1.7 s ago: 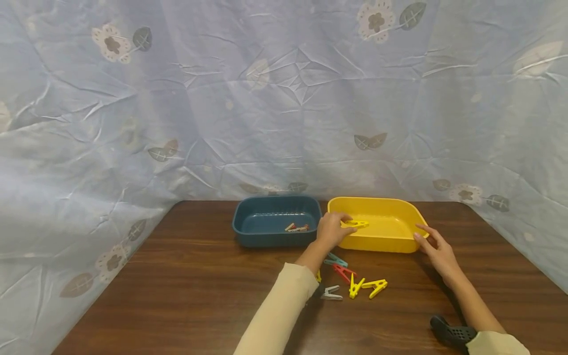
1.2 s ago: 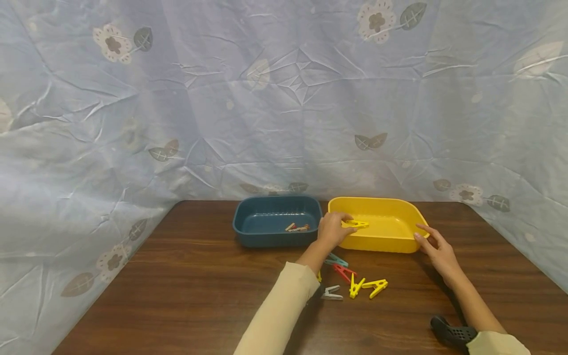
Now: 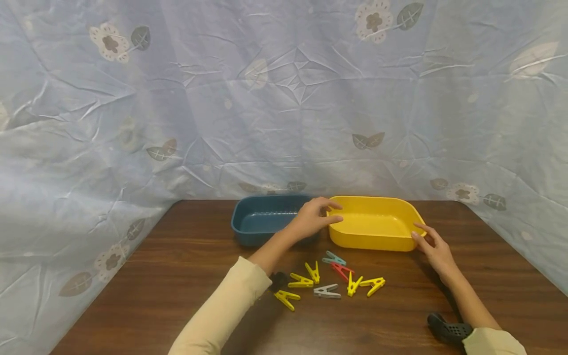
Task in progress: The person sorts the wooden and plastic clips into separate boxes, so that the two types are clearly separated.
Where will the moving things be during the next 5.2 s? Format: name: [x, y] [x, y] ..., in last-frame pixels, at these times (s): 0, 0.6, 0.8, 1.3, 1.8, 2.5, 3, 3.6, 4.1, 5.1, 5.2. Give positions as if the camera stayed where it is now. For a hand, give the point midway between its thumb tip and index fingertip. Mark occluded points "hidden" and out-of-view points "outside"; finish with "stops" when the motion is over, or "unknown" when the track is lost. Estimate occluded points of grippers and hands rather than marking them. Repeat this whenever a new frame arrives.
yellow plastic clip: [286, 299] [286, 299] [286, 299] [285, 298] [285, 298] [292, 278] [300, 262] [322, 246] [339, 237] [349, 219] [350, 221]
left hand: [341, 215] [296, 268] [292, 279] [285, 295] [286, 298] [292, 278] [299, 262] [322, 246] [339, 237] [349, 218] [350, 220]

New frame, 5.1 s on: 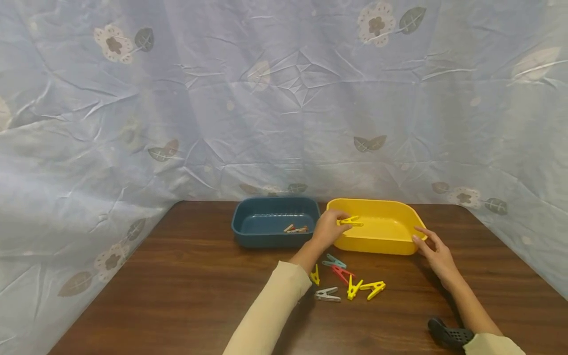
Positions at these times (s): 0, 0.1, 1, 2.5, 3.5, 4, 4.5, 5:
left hand: [350, 221] [350, 223] [350, 225] [344, 227] [299, 271] [295, 284] [295, 281] [296, 279]

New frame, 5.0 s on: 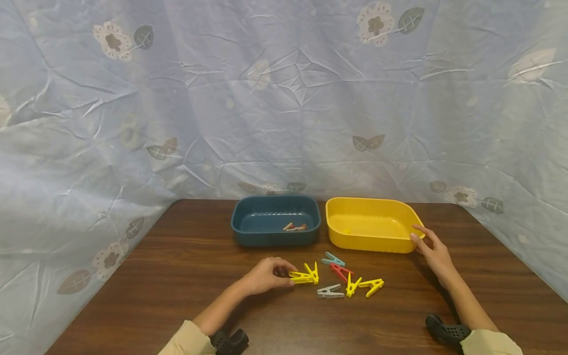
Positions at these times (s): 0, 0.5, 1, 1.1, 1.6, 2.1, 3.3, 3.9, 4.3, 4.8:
yellow plastic clip: [302, 278] [304, 277] [308, 275] [310, 273] [316, 262] [320, 253] [341, 234] [346, 224] [351, 222] [351, 223]
left hand: [295, 277] [298, 276] [302, 273] [302, 272] [308, 262] [313, 252] [335, 235] [343, 224] [348, 221] [349, 221]

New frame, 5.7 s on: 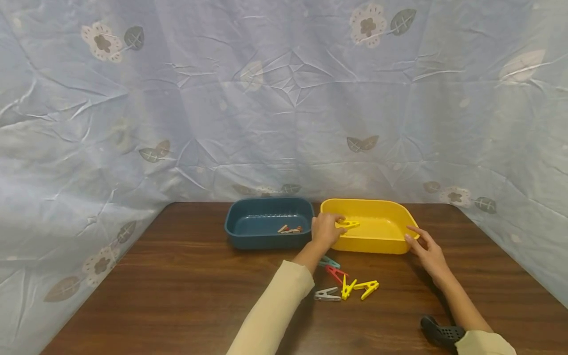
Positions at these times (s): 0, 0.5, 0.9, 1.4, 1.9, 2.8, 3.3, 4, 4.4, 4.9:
yellow plastic clip: [308, 277] [308, 277] [308, 277] [308, 277] [308, 277] [312, 282] [312, 282] [314, 273] [317, 269] [323, 255]
left hand: [345, 223] [344, 221] [347, 220] [339, 237] [313, 255] [310, 279] [306, 278] [307, 272] [309, 268] [316, 255]

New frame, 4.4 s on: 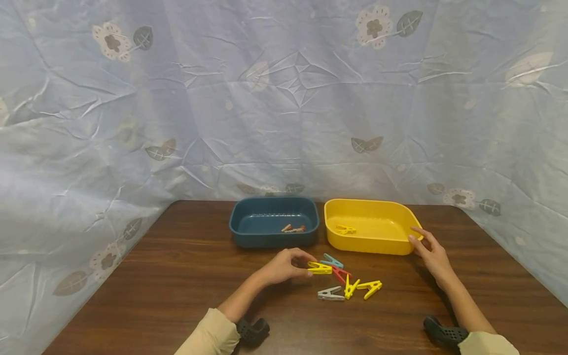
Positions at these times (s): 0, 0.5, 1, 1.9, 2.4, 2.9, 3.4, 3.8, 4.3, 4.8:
yellow plastic clip: [320, 268] [327, 254] [339, 241] [351, 225] stops
left hand: [313, 267] [320, 254] [332, 241] [347, 224] stops

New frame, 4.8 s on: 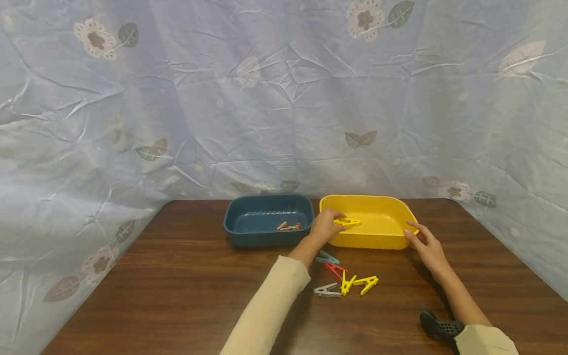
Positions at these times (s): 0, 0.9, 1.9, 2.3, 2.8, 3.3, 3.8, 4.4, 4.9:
left hand: [345, 222] [344, 218] [338, 268] [323, 278] [324, 290] [322, 288] stops

